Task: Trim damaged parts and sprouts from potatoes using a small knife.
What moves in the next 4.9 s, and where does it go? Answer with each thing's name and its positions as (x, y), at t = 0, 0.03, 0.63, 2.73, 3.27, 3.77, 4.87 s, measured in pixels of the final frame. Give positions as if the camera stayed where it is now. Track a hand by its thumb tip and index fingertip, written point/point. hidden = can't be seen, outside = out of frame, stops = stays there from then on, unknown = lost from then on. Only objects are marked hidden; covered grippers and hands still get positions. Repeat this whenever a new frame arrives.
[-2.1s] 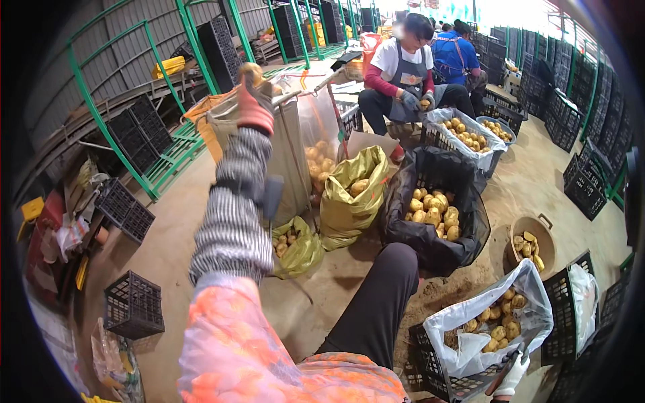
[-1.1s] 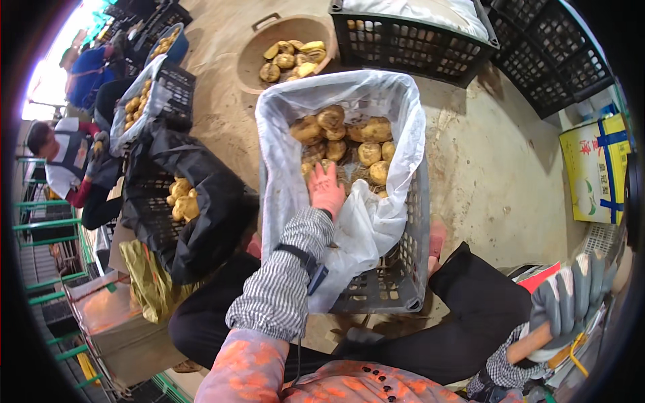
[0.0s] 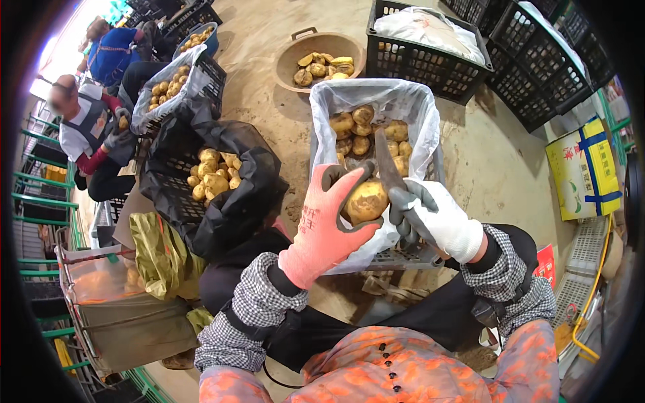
small knife with wooden handle: (392, 179) (390, 180) (372, 194) (389, 182) (392, 183) (369, 195) (389, 184)
left hand: (367, 227)/(361, 173) (365, 226)/(359, 173) (366, 220)/(354, 176) (363, 212)/(354, 169) (368, 209)/(362, 171) (368, 223)/(359, 175) (364, 225)/(356, 169)
right hand: (398, 192)/(392, 211) (393, 195)/(390, 214) (377, 208)/(382, 208) (386, 190)/(381, 208) (390, 182)/(389, 211) (376, 220)/(377, 218) (390, 191)/(390, 215)

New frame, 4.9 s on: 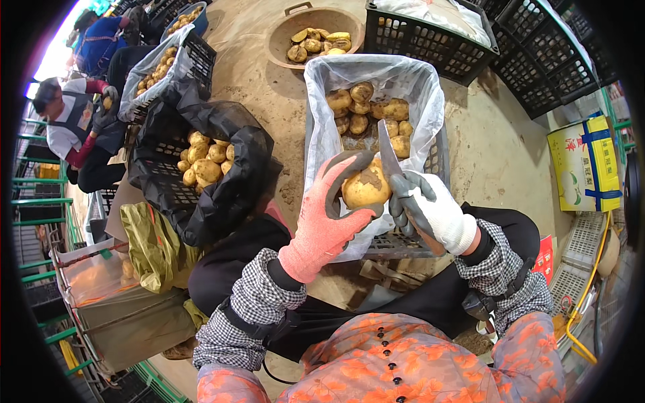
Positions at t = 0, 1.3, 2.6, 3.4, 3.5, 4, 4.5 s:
small knife with wooden handle: (394, 171) (538, 236) (475, 183) (396, 178) (396, 180) (400, 169) (400, 170)
muddy yellow potato: (366, 187) (185, 159) (208, 170) stops
large oblong potato: (401, 146) (401, 146) (390, 185) (376, 194) (378, 198) (377, 188) (374, 189)
left hand: (366, 216)/(358, 154) (206, 156)/(233, 138) (395, 209)/(383, 153) (378, 216)/(374, 163) (377, 218)/(376, 167) (384, 216)/(367, 157) (382, 206)/(367, 159)
right hand: (395, 180)/(393, 205) (595, 183)/(578, 189) (487, 181)/(458, 208) (400, 196)/(398, 209) (398, 197)/(398, 216) (403, 186)/(403, 206) (405, 184)/(401, 208)

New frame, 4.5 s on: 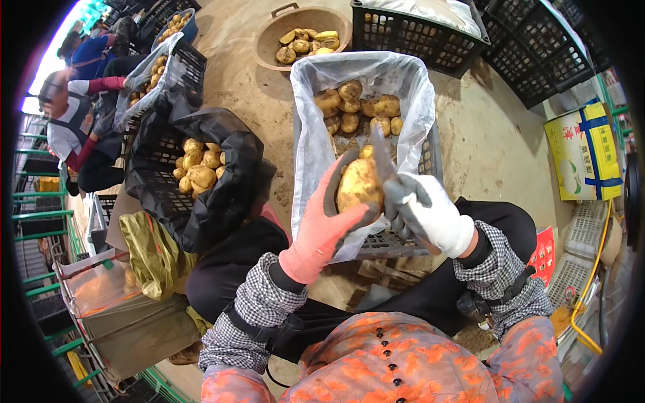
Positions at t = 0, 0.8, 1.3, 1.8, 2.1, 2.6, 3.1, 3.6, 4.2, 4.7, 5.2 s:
small knife with wooden handle: (386, 169) (366, 192) (396, 174) (381, 178) (389, 181) (375, 184) (370, 186) (428, 226) (536, 261) (542, 268) (540, 256)
large oblong potato: (360, 189) (354, 200) (366, 199) (355, 189) (365, 198) (362, 206) (361, 208) (325, 180) (201, 178) stops
white mesh crate liner: (361, 146) (361, 146) (361, 146) (361, 146) (361, 146) (361, 146) (361, 146) (361, 146) (357, 143) (366, 159) (365, 154)
left hand: (368, 206)/(353, 159) (330, 178)/(346, 162) (368, 208)/(361, 165) (361, 216)/(332, 158) (364, 225)/(332, 169) (358, 231)/(347, 181) (353, 230)/(346, 177) (307, 194)/(301, 164) (416, 196)/(405, 177) (466, 284)/(477, 272) (457, 187)/(457, 166)
right hand: (391, 183)/(389, 208) (369, 210)/(381, 214) (396, 184)/(393, 211) (385, 196)/(389, 217) (389, 205)/(383, 211) (382, 209)/(378, 197) (375, 202)/(374, 211) (436, 176)/(413, 198) (579, 189)/(575, 217) (593, 211)/(589, 235) (586, 203)/(586, 222)

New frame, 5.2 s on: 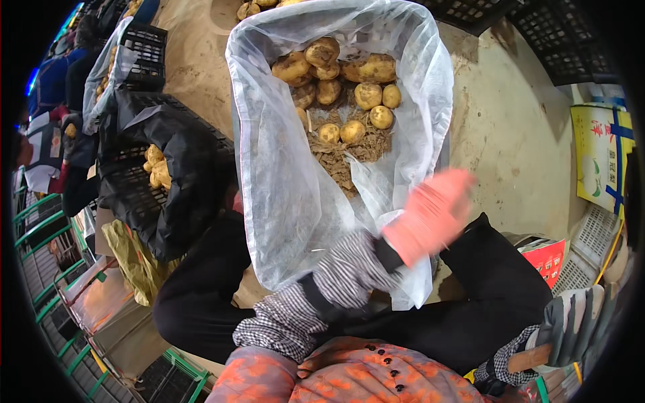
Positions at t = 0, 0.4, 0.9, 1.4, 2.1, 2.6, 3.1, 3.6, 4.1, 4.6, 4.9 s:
small knife with wooden handle: (531, 358) (533, 351) (527, 344) (515, 358) (329, 286) (327, 282) (329, 311) (425, 272) (471, 196) (496, 188) (502, 169)
small round potato: (391, 96) (391, 96) (385, 105) (380, 113) (266, 201) (240, 223) (227, 203) (101, 225) (135, 303) (193, 336) (200, 313)
small round potato: (381, 117) (381, 117) (381, 131) (381, 142) (289, 266) (280, 294) (268, 266) hidden hidden hidden hidden
left hand: (465, 204)/(470, 175) (376, 120)/(376, 101) (395, 120)/(402, 104) (384, 116)/(378, 103) (216, 223)/(278, 187) (205, 271)/(227, 188) (198, 234)/(242, 199) (112, 246)/(93, 231) (123, 318)/(119, 300) (188, 332)/(188, 332) (201, 324)/(199, 321)

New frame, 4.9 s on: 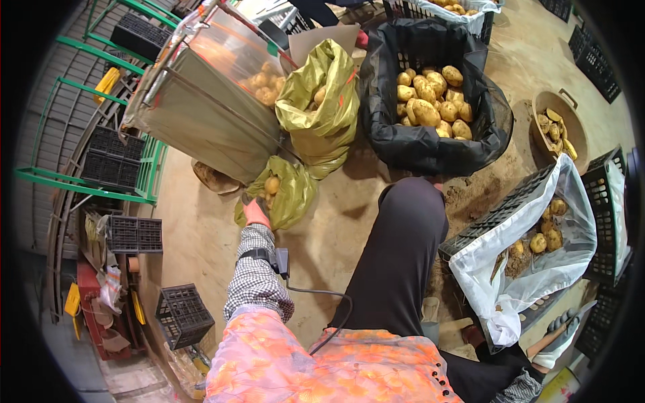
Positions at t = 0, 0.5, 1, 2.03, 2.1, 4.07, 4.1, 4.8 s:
small knife with wooden handle: (560, 329) (562, 336) (561, 339) (563, 320) (568, 320) hidden hidden (596, 309)
left hand: (259, 192)/(259, 187) (293, 199)/(286, 196) (274, 197)/(272, 191) (312, 206)/(296, 202) (305, 200)/(287, 200) (271, 210)/(263, 216) (274, 214)/(268, 215) (265, 222)/(253, 216)
right hand: (575, 317)/(571, 311) (578, 326)/(572, 320) (578, 324)/(573, 320) (577, 304)/(576, 300) (578, 308)/(579, 304) (595, 296)/(602, 295) (595, 297)/(603, 296) (601, 294)/(599, 296)

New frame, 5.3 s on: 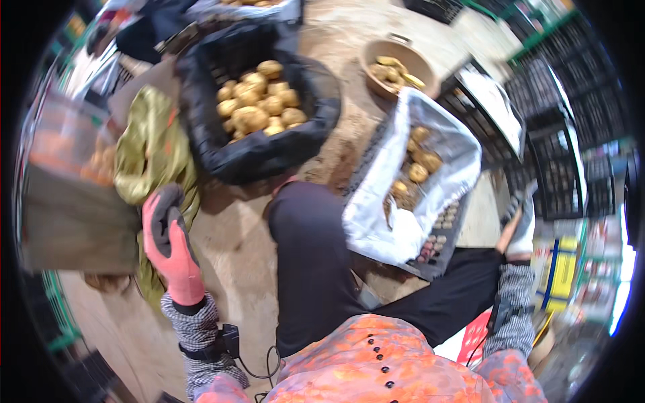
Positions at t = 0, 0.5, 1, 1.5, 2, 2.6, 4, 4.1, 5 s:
small knife with wooden handle: (515, 217) (526, 254) (527, 264) (501, 214) (484, 195) (484, 191) (465, 194) (474, 190) (485, 192)
small dirt-speckled potato: (400, 187) (400, 187) (393, 194) (455, 167) (462, 184) (455, 187) (452, 183) (450, 182) (452, 173)
small yellow potato: hidden (398, 180) (417, 186) (445, 194) (456, 208) (445, 200) (443, 197) (440, 196) (447, 198)
left hand: (176, 217)/(170, 190) (397, 181)/(398, 174) (398, 201)/(392, 179) (457, 182)/(451, 160) (472, 203)/(462, 159) (456, 209)/(459, 159) (455, 203)/(456, 161) (452, 201)/(452, 160) (457, 202)/(459, 172)
right hand: (528, 197)/(516, 197) (548, 226)/(534, 232) (557, 242)/(550, 237) (506, 205)/(490, 219) (487, 191)/(470, 208) (484, 188)/(470, 191) (468, 205)/(454, 218) (478, 195)/(460, 211) (474, 203)/(465, 191)

